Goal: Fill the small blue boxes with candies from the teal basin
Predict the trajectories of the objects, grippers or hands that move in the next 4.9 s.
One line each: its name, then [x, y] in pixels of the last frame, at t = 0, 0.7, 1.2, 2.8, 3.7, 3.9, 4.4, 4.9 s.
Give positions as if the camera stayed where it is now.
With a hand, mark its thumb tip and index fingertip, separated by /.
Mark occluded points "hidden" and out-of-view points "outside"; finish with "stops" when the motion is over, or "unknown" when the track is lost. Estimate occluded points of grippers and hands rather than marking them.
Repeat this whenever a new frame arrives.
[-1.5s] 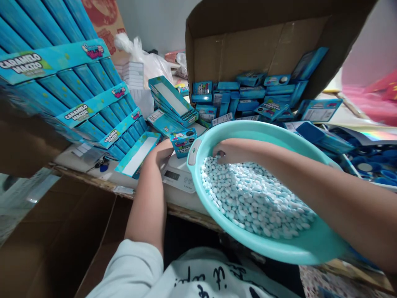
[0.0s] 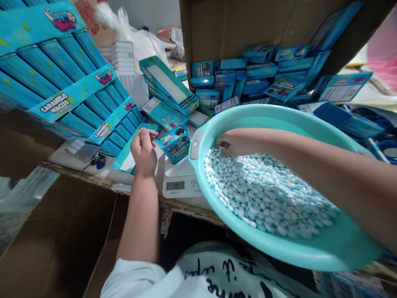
small blue candy box: [175, 145] [194, 139] [194, 138] [170, 139] [171, 140] [171, 140] [178, 134] [180, 138]
left hand: [142, 127]/[157, 135] [190, 150]/[217, 133] [197, 149]/[222, 142] [151, 136]/[162, 120] [127, 118]/[148, 121] [148, 135]/[162, 125] [179, 143]/[185, 131] [181, 147]/[189, 140]

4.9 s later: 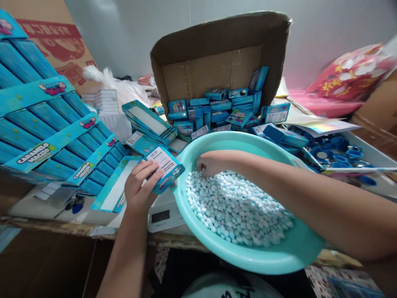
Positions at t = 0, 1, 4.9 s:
left hand: [163, 177]/[167, 171] [164, 175]/[171, 166] [120, 159]/[117, 161]
right hand: [205, 179]/[201, 174] [206, 177]/[203, 175] [199, 166]/[196, 169]

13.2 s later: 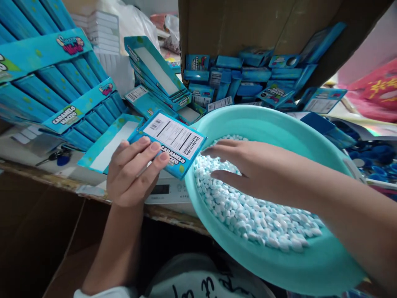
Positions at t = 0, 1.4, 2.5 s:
small blue candy box: [170, 142] [153, 151] [165, 137]
left hand: [162, 159]/[157, 155] [165, 164]/[171, 160] [157, 157]/[158, 143]

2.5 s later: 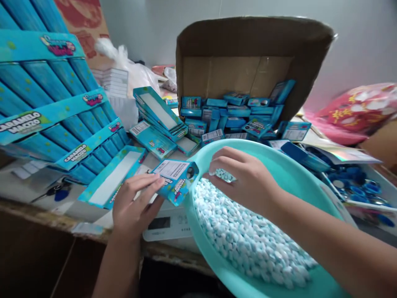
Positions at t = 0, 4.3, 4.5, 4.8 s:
small blue candy box: [172, 180] [165, 178] stops
left hand: [161, 190]/[164, 179] [105, 180]/[130, 170] [105, 180]/[131, 172] [110, 181]/[134, 175]
right hand: [209, 173]/[208, 176] [217, 209]/[216, 202] unknown

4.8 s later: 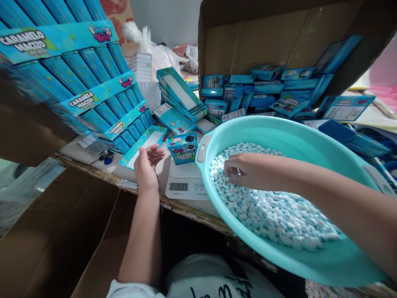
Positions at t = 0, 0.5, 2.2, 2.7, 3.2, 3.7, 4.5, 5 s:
small blue candy box: [183, 147] [183, 147] [182, 150] [185, 151] [176, 147] [149, 120] [156, 130] [152, 123]
left hand: [140, 146]/[157, 146] [152, 146]/[165, 147] [156, 146]/[167, 149] [144, 170]/[140, 160] [148, 174]/[146, 171] [148, 170]/[146, 175] [148, 170]/[143, 178] [145, 167]/[142, 169]
right hand: [231, 178]/[230, 179] [236, 184]/[235, 184] [183, 138]/[184, 140] unknown

